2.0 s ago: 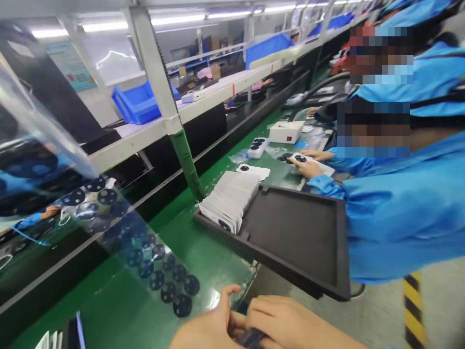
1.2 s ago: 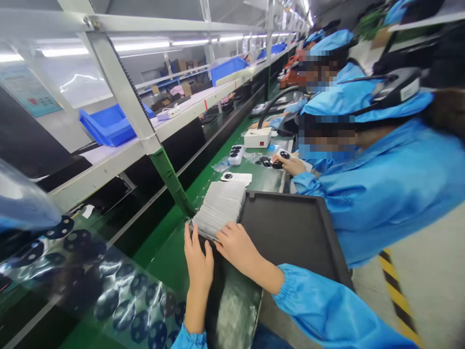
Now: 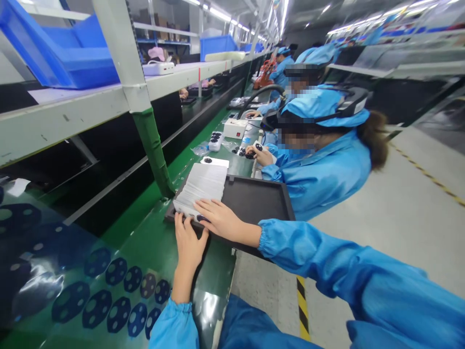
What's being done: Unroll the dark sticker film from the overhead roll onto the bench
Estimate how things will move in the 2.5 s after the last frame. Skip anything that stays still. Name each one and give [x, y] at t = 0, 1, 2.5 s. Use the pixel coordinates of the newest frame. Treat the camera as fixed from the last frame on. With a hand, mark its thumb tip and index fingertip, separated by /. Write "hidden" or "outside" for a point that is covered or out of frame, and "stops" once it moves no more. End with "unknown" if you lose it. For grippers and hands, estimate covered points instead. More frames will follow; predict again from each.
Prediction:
left hand: [202, 228]/[192, 216] [209, 232]/[195, 209] [216, 210]/[215, 194]
right hand: [202, 220]/[193, 206] [208, 231]/[193, 210] [202, 173]/[207, 170]

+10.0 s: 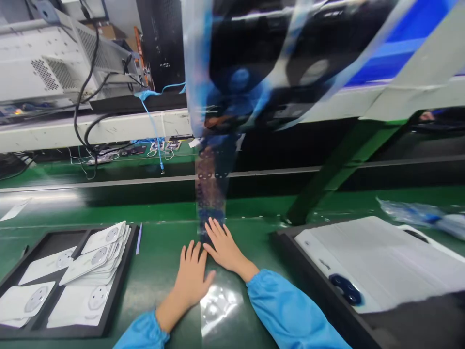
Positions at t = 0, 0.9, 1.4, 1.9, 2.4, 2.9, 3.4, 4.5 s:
dark sticker film strip: [212, 213] [207, 245] [201, 222] [204, 227] [208, 237] [209, 234] [211, 232] [215, 241]
left hand: [212, 270]/[206, 249] [223, 200]/[220, 180] [207, 192]/[204, 185] [204, 218]/[202, 209] [203, 266]/[205, 250] [209, 274]/[210, 254] [209, 275]/[209, 253] [198, 275]/[205, 249]

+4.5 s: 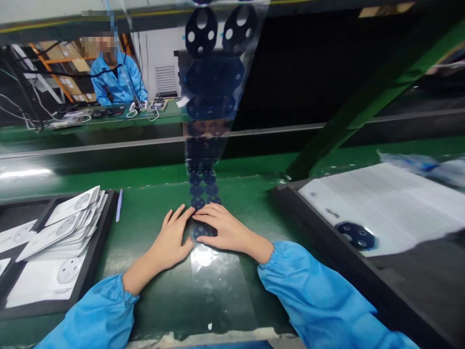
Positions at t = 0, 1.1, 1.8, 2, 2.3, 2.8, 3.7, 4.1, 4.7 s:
dark sticker film strip: [205, 202] [198, 215] [204, 211] [204, 204] [202, 199] [201, 204] [202, 209] [201, 218] [196, 197]
left hand: [186, 238]/[193, 211] [198, 249]/[203, 243] [227, 299]/[231, 292] unknown
right hand: [198, 239]/[191, 219] [201, 215]/[201, 201] [192, 184]/[192, 169] [199, 164]/[202, 154] [210, 162]/[211, 159] [216, 184]/[213, 182] [217, 169]/[220, 164] [209, 217]/[203, 212] [192, 213]/[186, 201]

